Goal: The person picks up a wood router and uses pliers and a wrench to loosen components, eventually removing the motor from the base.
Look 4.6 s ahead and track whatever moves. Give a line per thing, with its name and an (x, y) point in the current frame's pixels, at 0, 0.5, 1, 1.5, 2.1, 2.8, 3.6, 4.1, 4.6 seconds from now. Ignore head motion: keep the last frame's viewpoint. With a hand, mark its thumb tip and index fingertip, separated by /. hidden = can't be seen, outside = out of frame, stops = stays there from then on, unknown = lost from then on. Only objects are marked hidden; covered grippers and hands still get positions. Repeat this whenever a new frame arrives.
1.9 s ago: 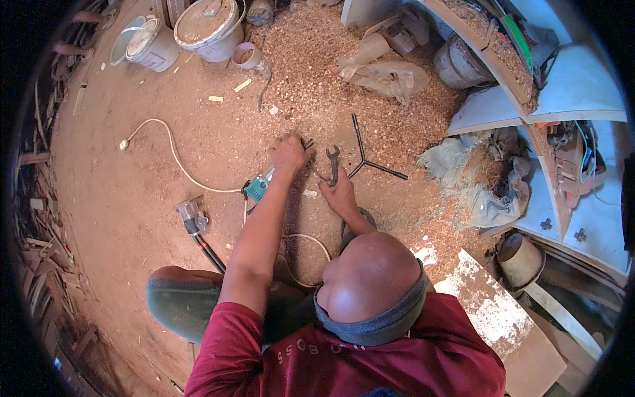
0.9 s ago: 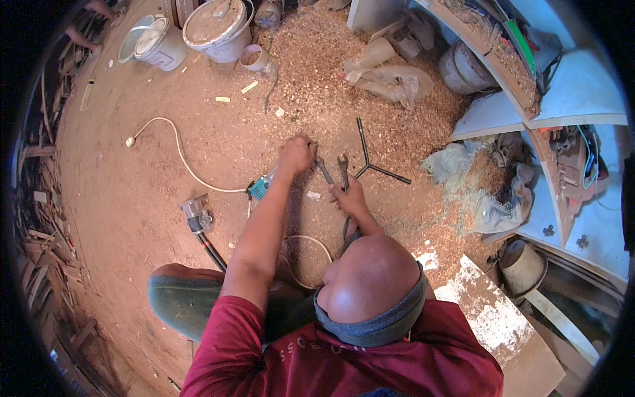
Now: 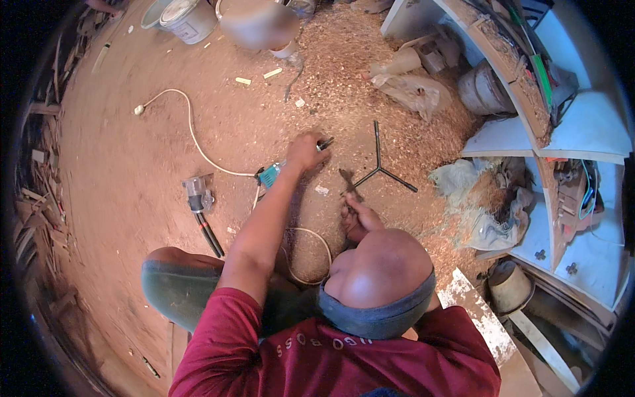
larger dark open-ended wrench: (352, 188) (376, 181) (376, 181) (376, 181) (376, 181) (376, 181) (372, 183) (347, 153) (338, 141)
slim steel open-ended wrench: (349, 187) (343, 146) (331, 137) (327, 135) (359, 127) stops
left hand: (328, 153)/(325, 141) (331, 148)/(325, 138) (327, 153)/(316, 139) (327, 152)/(313, 136) (327, 150)/(318, 141) (326, 151)/(319, 143) (328, 153)/(322, 141) (325, 151)/(317, 143) (327, 150)/(317, 142)
right hand: (350, 196)/(346, 199) (346, 161)/(350, 158) (334, 151)/(341, 150) (332, 152)/(337, 150) (327, 139)/(324, 152) (326, 140)/(324, 147) (378, 190)/(381, 180) (345, 159)/(351, 153) (337, 152)/(342, 149)

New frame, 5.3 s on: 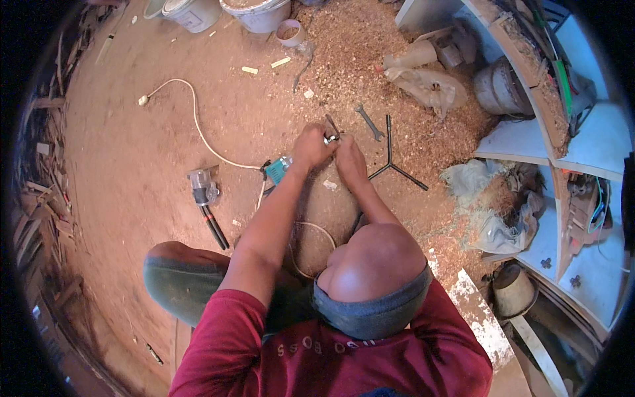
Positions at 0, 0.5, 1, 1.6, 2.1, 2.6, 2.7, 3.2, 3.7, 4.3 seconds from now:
larger dark open-ended wrench: (336, 132) (351, 132) (351, 130) (342, 132) (338, 133) (362, 134) (362, 128) (371, 136) stops
right hand: (341, 143)/(343, 144) (342, 132)/(348, 145) (339, 133)/(343, 142) (343, 143)/(350, 141) (341, 149)/(346, 145) (365, 137)/(375, 129) (353, 135)/(361, 129) (355, 130)/(351, 135) (367, 149)/(365, 157) (575, 74)/(578, 74)

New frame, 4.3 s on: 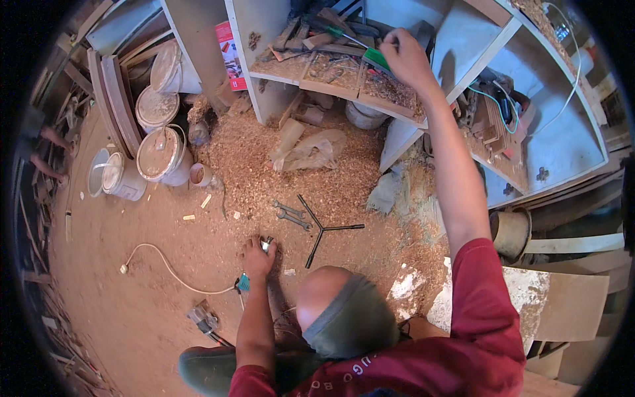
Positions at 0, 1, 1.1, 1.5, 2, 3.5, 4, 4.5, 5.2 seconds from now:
small blue router bit: hidden hidden hidden hidden (374, 80) (328, 48) (291, 138) (284, 169) (278, 236)
right hand: (382, 44)/(387, 40) (386, 75)/(381, 69) (386, 77)/(382, 70) (382, 67)/(379, 64) (377, 80)/(376, 73) (331, 46)/(332, 38) (286, 143)/(287, 132) (281, 174)/(283, 167) (276, 232)/(276, 228)

